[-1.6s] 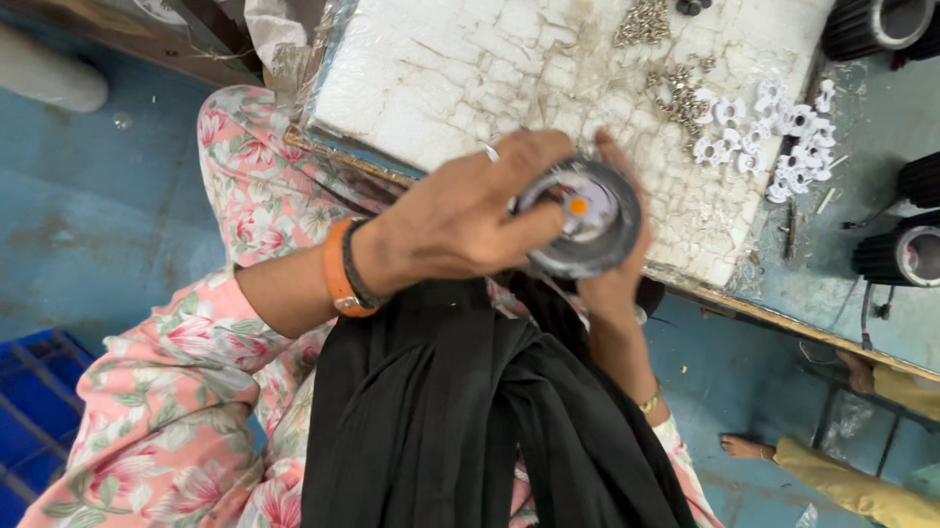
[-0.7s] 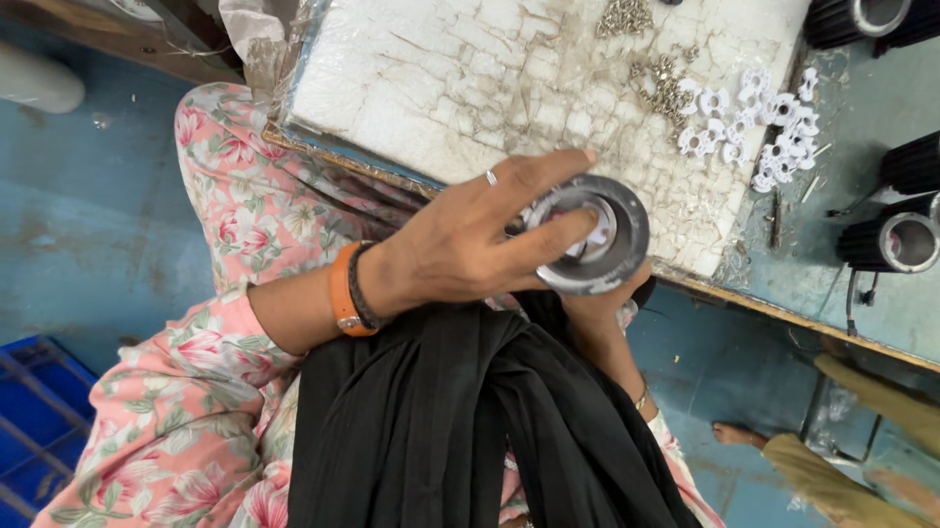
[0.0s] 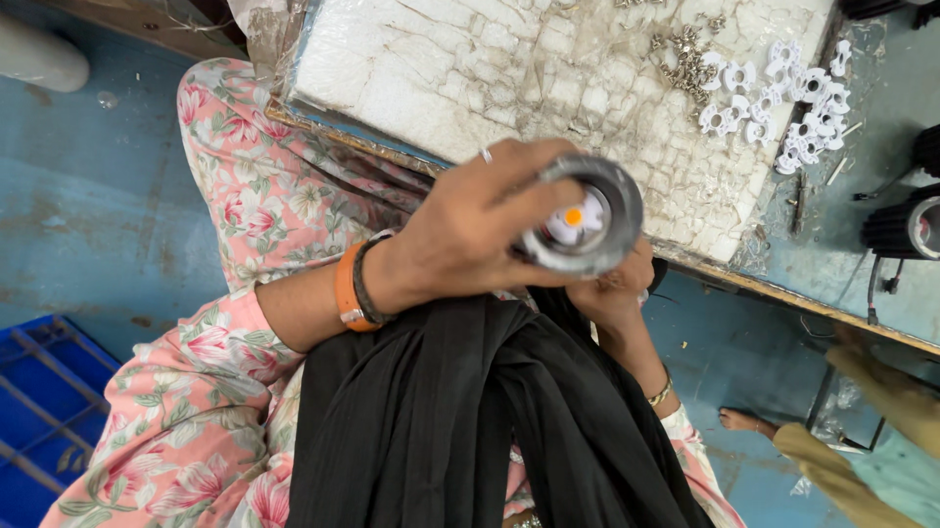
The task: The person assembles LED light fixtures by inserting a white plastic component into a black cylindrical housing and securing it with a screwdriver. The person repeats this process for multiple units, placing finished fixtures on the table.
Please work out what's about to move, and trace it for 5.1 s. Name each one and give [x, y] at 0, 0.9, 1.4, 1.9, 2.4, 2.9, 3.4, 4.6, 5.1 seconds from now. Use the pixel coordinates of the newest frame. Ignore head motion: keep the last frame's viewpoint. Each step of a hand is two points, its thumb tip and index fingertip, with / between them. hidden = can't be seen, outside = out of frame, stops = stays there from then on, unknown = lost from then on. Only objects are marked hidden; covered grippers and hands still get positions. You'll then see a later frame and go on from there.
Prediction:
black finned cylindrical light housing: [577, 216] [532, 119] [541, 125] [540, 122] [529, 108] [523, 99] [518, 100] [529, 104] [538, 104]
small black plastic cable clip: hidden hidden hidden hidden outside [566, 75] [536, 86] hidden hidden
left hand: [579, 260]/[572, 191] [528, 168]/[564, 90] [532, 175]/[565, 105] [535, 174]/[555, 134] [549, 154]/[545, 121] [540, 152]/[537, 126] [539, 149]/[526, 121] [539, 106]/[520, 98] [540, 111]/[536, 100]
right hand: [549, 250]/[582, 222] [545, 189]/[529, 205] [532, 190]/[524, 196] [588, 162]/[587, 150] outside [594, 67]/[598, 59] [554, 100]/[545, 88] outside outside

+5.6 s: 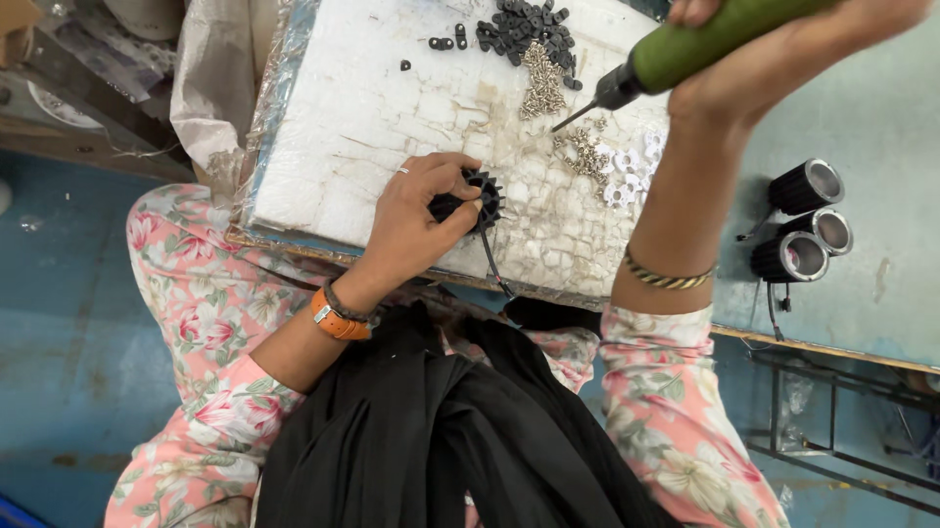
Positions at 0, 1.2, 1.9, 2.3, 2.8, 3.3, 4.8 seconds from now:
green electric screwdriver: [705, 41] [669, 114] [681, 100] [679, 99] [680, 97] [673, 101] [686, 93]
right hand: [884, 7]/outside [903, 94]/[709, 88] [939, 97]/[725, 62] outside/[731, 62] outside/[735, 59] outside/[744, 22] outside

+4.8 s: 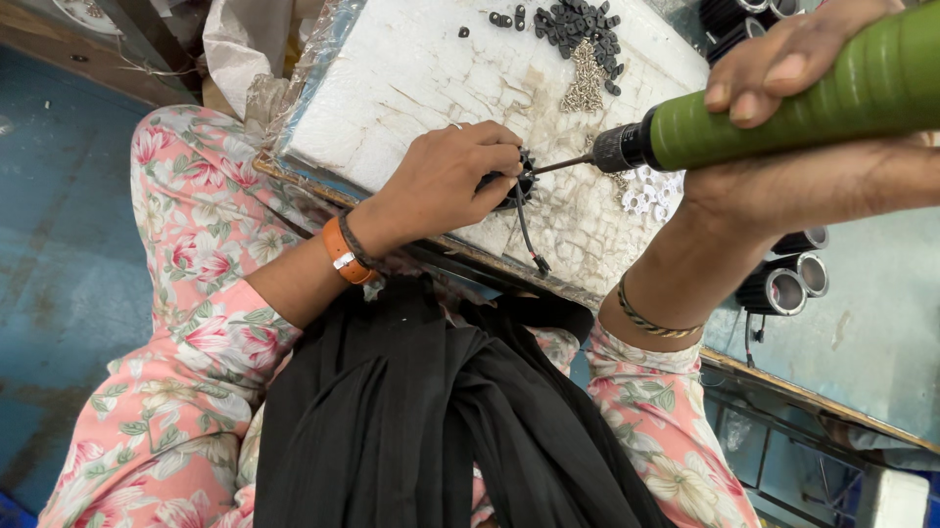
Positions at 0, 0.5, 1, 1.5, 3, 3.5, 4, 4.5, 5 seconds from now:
black finned cylindrical light housing: [508, 177] [506, 181] [507, 179] [505, 178] [498, 186] [497, 179] [487, 173] stops
green electric screwdriver: [764, 114] [749, 116] [720, 102] [734, 103] hidden [788, 30] [888, 1] [929, 34] [934, 84]
left hand: [511, 177]/[509, 174] [504, 179]/[503, 179] [509, 177]/[509, 177] [509, 176]/[504, 164] [500, 202]/[498, 174] [504, 185]/[510, 154] [567, 118]/[560, 116] [556, 132]/[541, 120] [538, 127]/[513, 121]
right hand: outside/[857, 34] outside/[802, 71] outside/[732, 73] outside/[747, 77] unknown

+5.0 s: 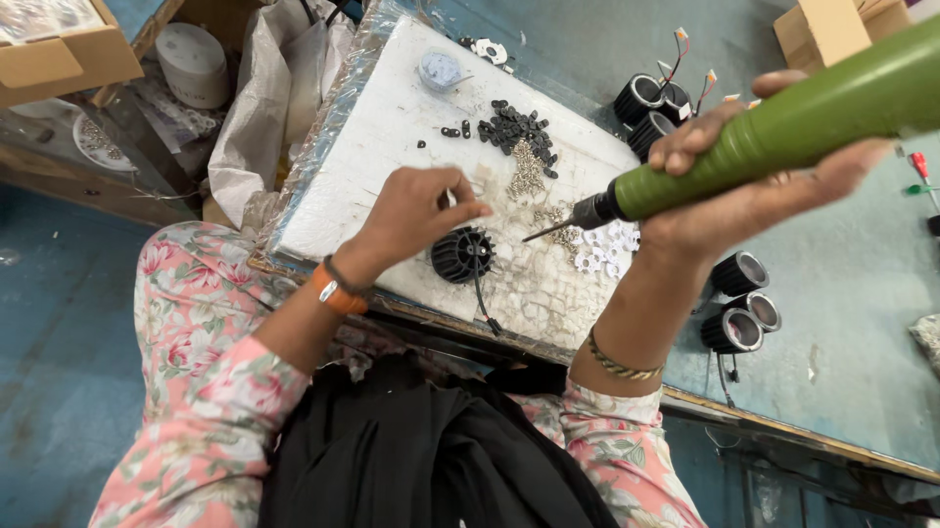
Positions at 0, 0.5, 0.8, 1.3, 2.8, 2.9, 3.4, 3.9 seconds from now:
green electric screwdriver: [749, 147] [733, 195] [732, 195] [726, 187] [648, 185] [653, 186] [640, 177] [641, 186]
small silver screw: [489, 213] [481, 273] [484, 271] [479, 261] hidden hidden hidden hidden
left hand: [485, 212]/[464, 210] [483, 272]/[473, 266] [489, 278]/[472, 271] [489, 268]/[476, 262] [478, 274]/[471, 235] [476, 274]/[469, 237] [475, 272]/[470, 236] [482, 277]/[473, 242]
right hand: [859, 171]/[745, 104] [898, 251]/[734, 158] [893, 248]/[732, 159] [869, 242]/[718, 156] [761, 235]/[607, 175] [761, 238]/[606, 171] [758, 180]/[638, 164] [751, 193]/[637, 165]

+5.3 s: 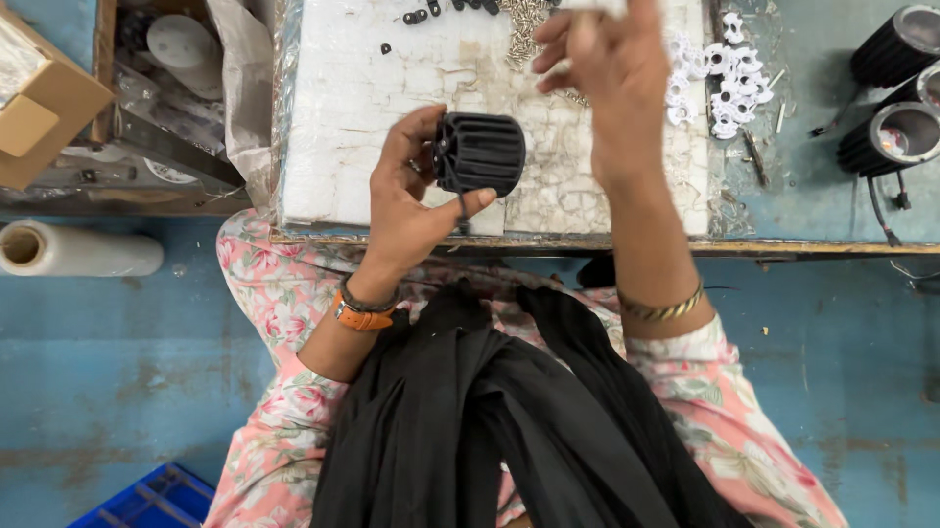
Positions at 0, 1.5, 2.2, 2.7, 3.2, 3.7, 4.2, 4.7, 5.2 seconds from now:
black finned cylindrical light housing: [480, 153] outside stops
black finned cylindrical light housing: hidden hidden [591, 137] [511, 213] [513, 218] [489, 202] [489, 202] [490, 192] [482, 180]
left hand: [490, 197]/[440, 108] [434, 200]/[425, 178] [525, 230]/[479, 123] [527, 264]/[508, 164] [527, 275]/[509, 148] [495, 252]/[490, 151] [494, 234]/[492, 150] [493, 233]/[503, 142] [463, 225]/[491, 132]
right hand: [587, 35]/outside outside [680, 42]/[673, 55] [563, 197]/[572, 174] [521, 211]/[528, 191] [517, 210]/[531, 137] [507, 185]/[526, 154] [497, 186]/[509, 169] [507, 195]/[500, 186]

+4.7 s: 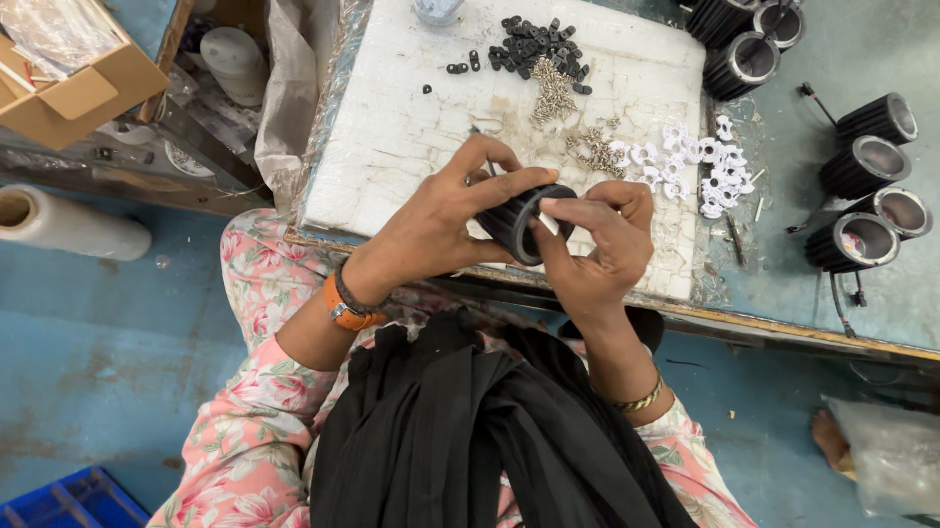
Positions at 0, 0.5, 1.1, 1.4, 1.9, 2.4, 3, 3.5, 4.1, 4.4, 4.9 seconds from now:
black finned cylindrical light housing: [527, 219] [517, 207] [506, 219] [499, 223] [502, 224] [498, 214] stops
white plastic LED holder ring: hidden hidden hidden hidden hidden hidden [625, 143] [626, 153] [618, 143] [624, 141] [587, 185]
left hand: [522, 257]/[552, 175] [491, 246]/[534, 167] [498, 268]/[524, 182] [505, 243]/[508, 220] [496, 231]/[493, 215] [491, 219]/[486, 210] [491, 211]/[480, 205] [495, 215]/[487, 207] stops
right hand: [533, 215]/[549, 201] [537, 225]/[535, 215] [512, 246]/[528, 227] [513, 238]/[535, 215] [505, 237]/[515, 205] [533, 176]/[544, 157] [623, 154]/[632, 133] [609, 169]/[623, 137] [619, 147]/[626, 138] [632, 140]/[632, 135] [598, 148]/[604, 145]

